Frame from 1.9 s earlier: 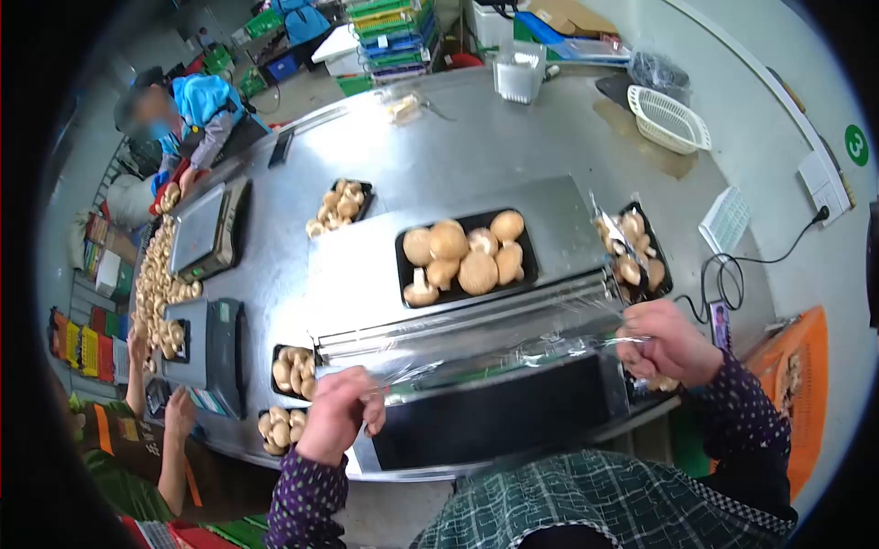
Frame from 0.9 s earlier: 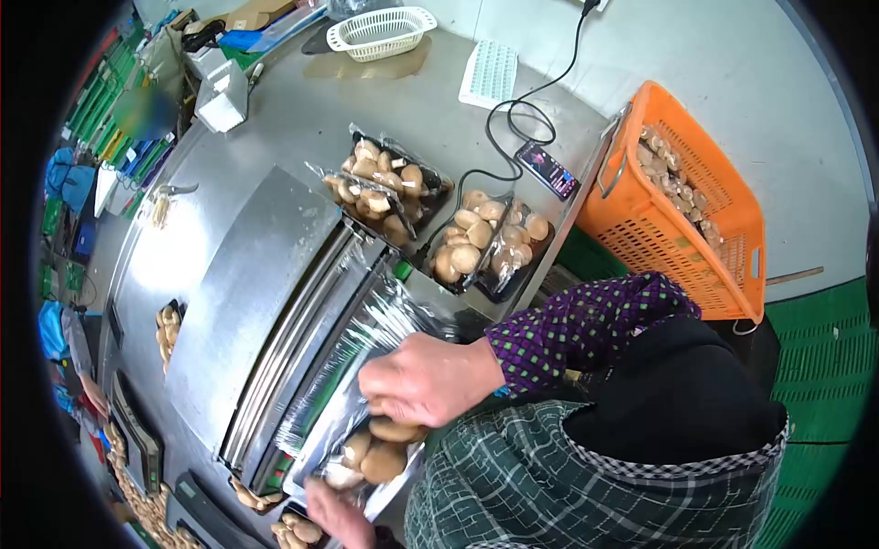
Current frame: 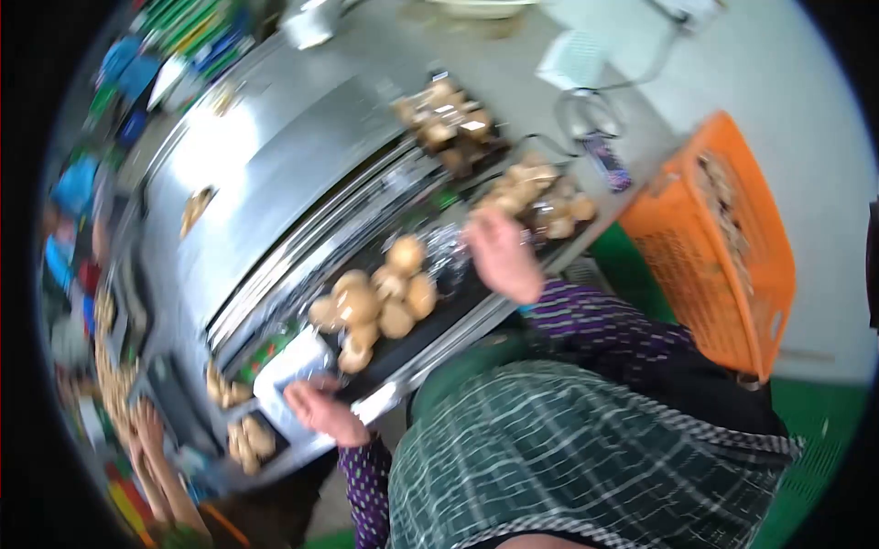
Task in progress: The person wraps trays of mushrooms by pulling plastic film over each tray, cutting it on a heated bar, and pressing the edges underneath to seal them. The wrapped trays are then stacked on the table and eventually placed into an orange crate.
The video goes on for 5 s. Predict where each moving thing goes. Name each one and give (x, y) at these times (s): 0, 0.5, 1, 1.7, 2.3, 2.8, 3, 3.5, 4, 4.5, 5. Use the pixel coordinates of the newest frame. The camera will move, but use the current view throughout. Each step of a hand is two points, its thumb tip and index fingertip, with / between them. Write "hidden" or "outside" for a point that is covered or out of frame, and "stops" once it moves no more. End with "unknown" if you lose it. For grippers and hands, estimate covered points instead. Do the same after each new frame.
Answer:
black tray of mushrooms: (374, 302) (453, 369) (520, 415) (497, 164) hidden hidden hidden hidden (522, 149) stops
black tray of mushrooms: (196, 210) (196, 210) (196, 210) (196, 210) (196, 210) (210, 229) (208, 224) (216, 200) (268, 198) stops
clear plastic wrapping film: (339, 240) (339, 240) (339, 240) (339, 240) (339, 240) (339, 240) (339, 240) (339, 240) (328, 259) (330, 245) (272, 192)
left hand: (297, 384)/(316, 388) (325, 375)/(310, 362) (570, 430)/(573, 335) (390, 330)/(400, 322) (159, 328)/(165, 325) (197, 269)/(188, 265) (190, 265)/(181, 258) (171, 255)/(168, 231) (233, 324)/(224, 336) (243, 322)/(253, 327) (214, 193)/(221, 192)
right hand: (470, 226)/(467, 225) (510, 336)/(508, 334) (502, 391)/(486, 389) (531, 121)/(546, 121) (195, 190)/(205, 179) (216, 188)/(219, 187) (219, 185)/(222, 187) (236, 150)/(241, 151) (383, 181)/(413, 170) (393, 175)/(411, 178) (290, 127)/(299, 129)

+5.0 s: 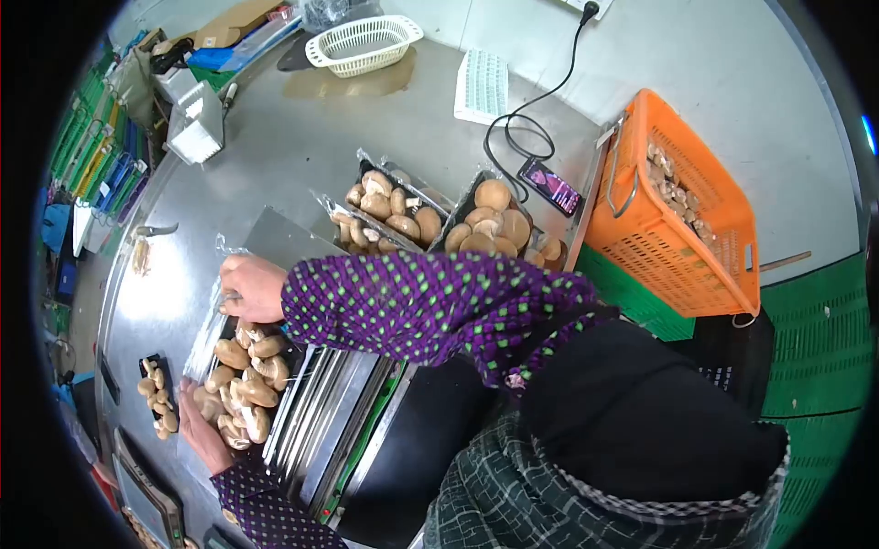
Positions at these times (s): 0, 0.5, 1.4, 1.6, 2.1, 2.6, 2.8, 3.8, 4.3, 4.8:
black tray of mushrooms: (244, 384) (323, 507) (480, 460) (491, 456) (473, 414) (561, 451) (503, 327) (599, 492) (596, 482) (472, 300)
clear plastic wrapping film: (240, 364) (334, 480) (365, 381) stops
left hand: (186, 393)/(189, 384) (272, 536)/(268, 517) (488, 512)/(487, 520) (493, 482)/(493, 488) (482, 468)/(486, 465) (431, 477)/(423, 414) (476, 441)/(459, 401) (616, 497)/(572, 453) (645, 525)/(634, 461) (434, 463)/(452, 443)
right hand: (228, 296)/(238, 293) (342, 471)/(345, 445) (532, 401)/(529, 397) (526, 424)/(517, 416) (569, 412)/(560, 397) (647, 397)/(662, 370) (673, 413)/(683, 384) (619, 481)/(609, 470) (554, 502)/(527, 494) (547, 233)/(515, 203)

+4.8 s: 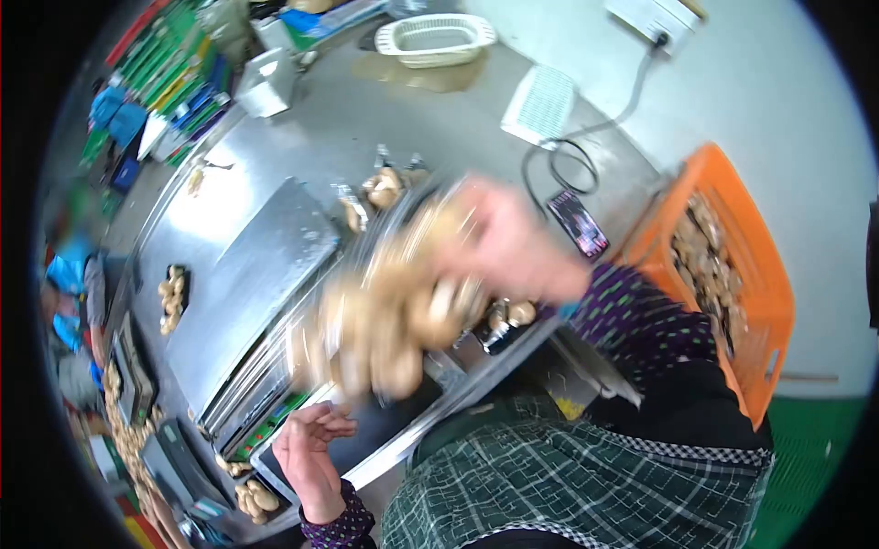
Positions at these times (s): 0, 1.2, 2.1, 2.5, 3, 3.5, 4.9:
black tray of mushrooms: (391, 309) hidden (456, 139) stops
black tray of mushrooms: (173, 298) (176, 305) (217, 315) (233, 297) (228, 303) (234, 306) (271, 444)
clear plastic wrapping film: (305, 341) (305, 341) (305, 341) (305, 341) (305, 341) (274, 371) (283, 390)
left hand: (300, 419)/(332, 416) (163, 333)/(165, 330) (193, 355)/(189, 350) (207, 327)/(199, 329) (198, 333)/(189, 324) (232, 405)/(228, 424) (238, 461)/(240, 440)
right hand: (439, 273)/(436, 234) (181, 273)/(185, 266) (257, 300)/(263, 289) (261, 264)/(274, 256) (254, 275)/(271, 266) (331, 289)/(365, 273) (269, 402)/(274, 387)

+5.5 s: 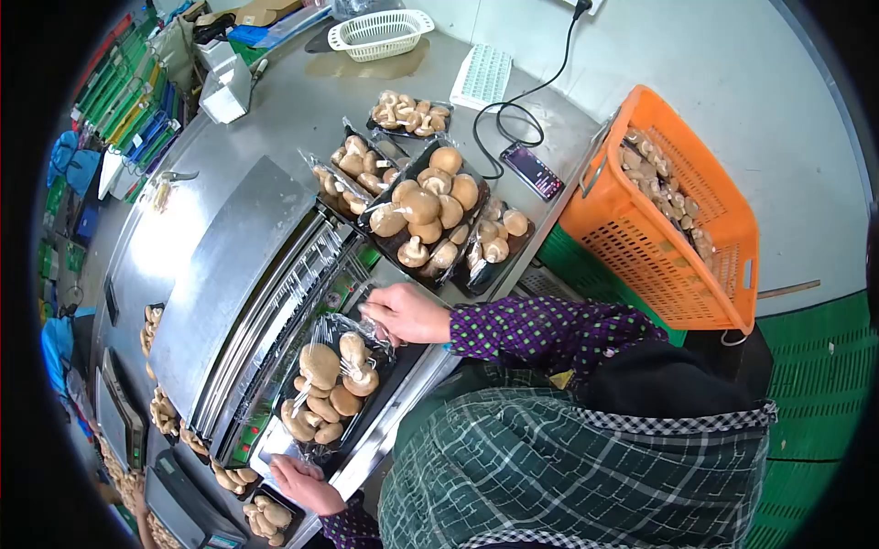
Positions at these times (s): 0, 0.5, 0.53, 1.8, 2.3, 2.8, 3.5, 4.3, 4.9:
black tray of mushrooms: (334, 387) (365, 361) (364, 359) (411, 427) (455, 485) (287, 167) (293, 140) stops
black tray of mushrooms: (233, 476) (233, 476) (233, 476) (233, 476) (233, 476) (233, 476) (233, 476) (202, 487) (203, 298)
left hand: (277, 460)/(288, 461) (309, 458)/(302, 452) (307, 455)/(301, 450) (411, 441)/(398, 436) (466, 511)/(489, 470) (304, 423)/(332, 412) (225, 501)/(226, 501) (199, 503)/(196, 498) (180, 348)/(183, 343)
right hand: (369, 306)/(378, 319) (390, 280)/(398, 295) (393, 277)/(399, 291) (433, 391)/(429, 389) (422, 452)/(402, 452) (377, 109)/(372, 120) (209, 468)/(205, 458) (186, 480)/(189, 462) (179, 257)/(201, 244)

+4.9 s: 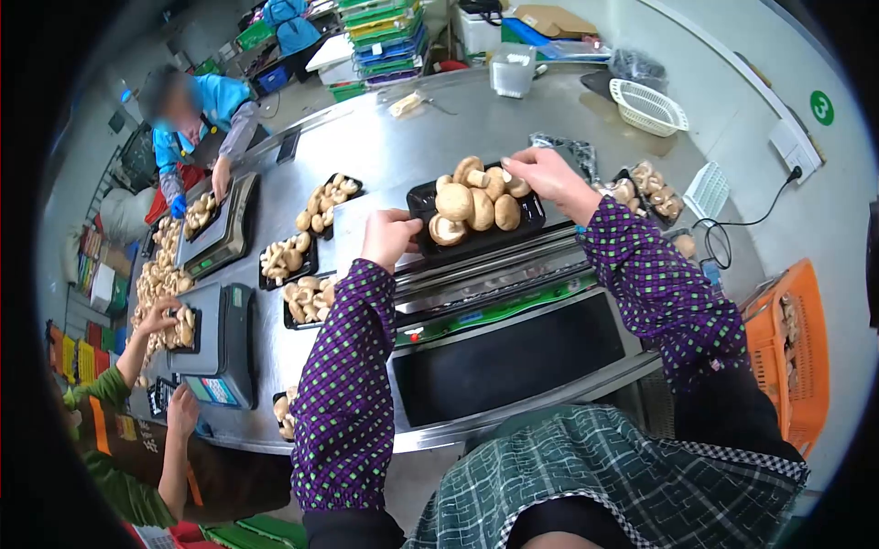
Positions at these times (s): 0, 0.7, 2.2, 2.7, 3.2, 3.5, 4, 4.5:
black tray of mushrooms: (475, 206) (520, 197) (536, 337) (534, 421) (601, 458) (595, 380) (637, 206) (637, 206)
black tray of mushrooms: (286, 413) (286, 413) (286, 413) (286, 413) (286, 413) (286, 413) (286, 413) (310, 414)
left hand: (417, 224)/(417, 222) (450, 284)/(430, 298) (451, 349)/(458, 367) (498, 439)/(494, 433) (626, 412)/(624, 420) (564, 345)/(582, 341) (276, 409)/(273, 410) (273, 412)/(276, 410)
right hand: (503, 162)/(511, 168) (593, 241)/(604, 236) (609, 316)/(606, 319) (602, 405)/(601, 408) (591, 428)/(571, 409) (650, 326)/(645, 308) (647, 186)/(633, 199) (311, 398)/(330, 385)

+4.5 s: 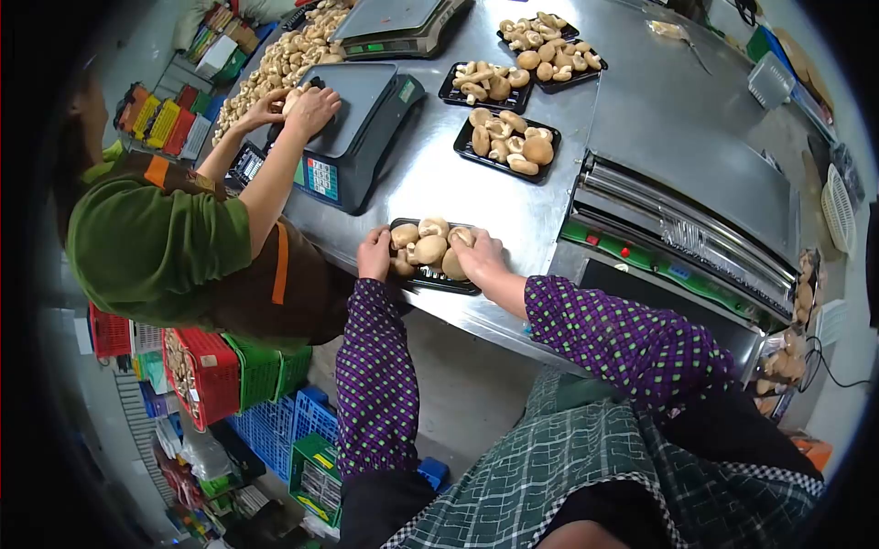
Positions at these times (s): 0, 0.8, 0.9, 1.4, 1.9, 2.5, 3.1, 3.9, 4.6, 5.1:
black tray of mushrooms: (433, 254) (744, 185) (747, 187) (755, 192) (734, 183) (711, 372) (695, 350) (696, 477) (813, 262) (810, 262)
clear plastic wrapping film: (680, 236) (680, 236) (680, 236) (693, 266) (661, 151) (688, 290) (682, 228) stops
left hand: (383, 230)/(385, 227) (716, 147)/(701, 143) (718, 152)/(702, 143) (692, 227)/(673, 239) (704, 130)/(696, 124) (671, 324)/(663, 322) (626, 326)/(622, 331) (713, 480)/(730, 457) (650, 287)/(644, 288) (469, 238)/(460, 233)
right hand: (455, 239)/(478, 235) (786, 187)/(785, 186) (787, 201)/(787, 195) (793, 295)/(789, 312) (761, 174)/(760, 176) (765, 377)/(772, 368) (753, 369)/(743, 378) (715, 444)/(705, 434) (824, 294)/(812, 289) (634, 326)/(636, 300)

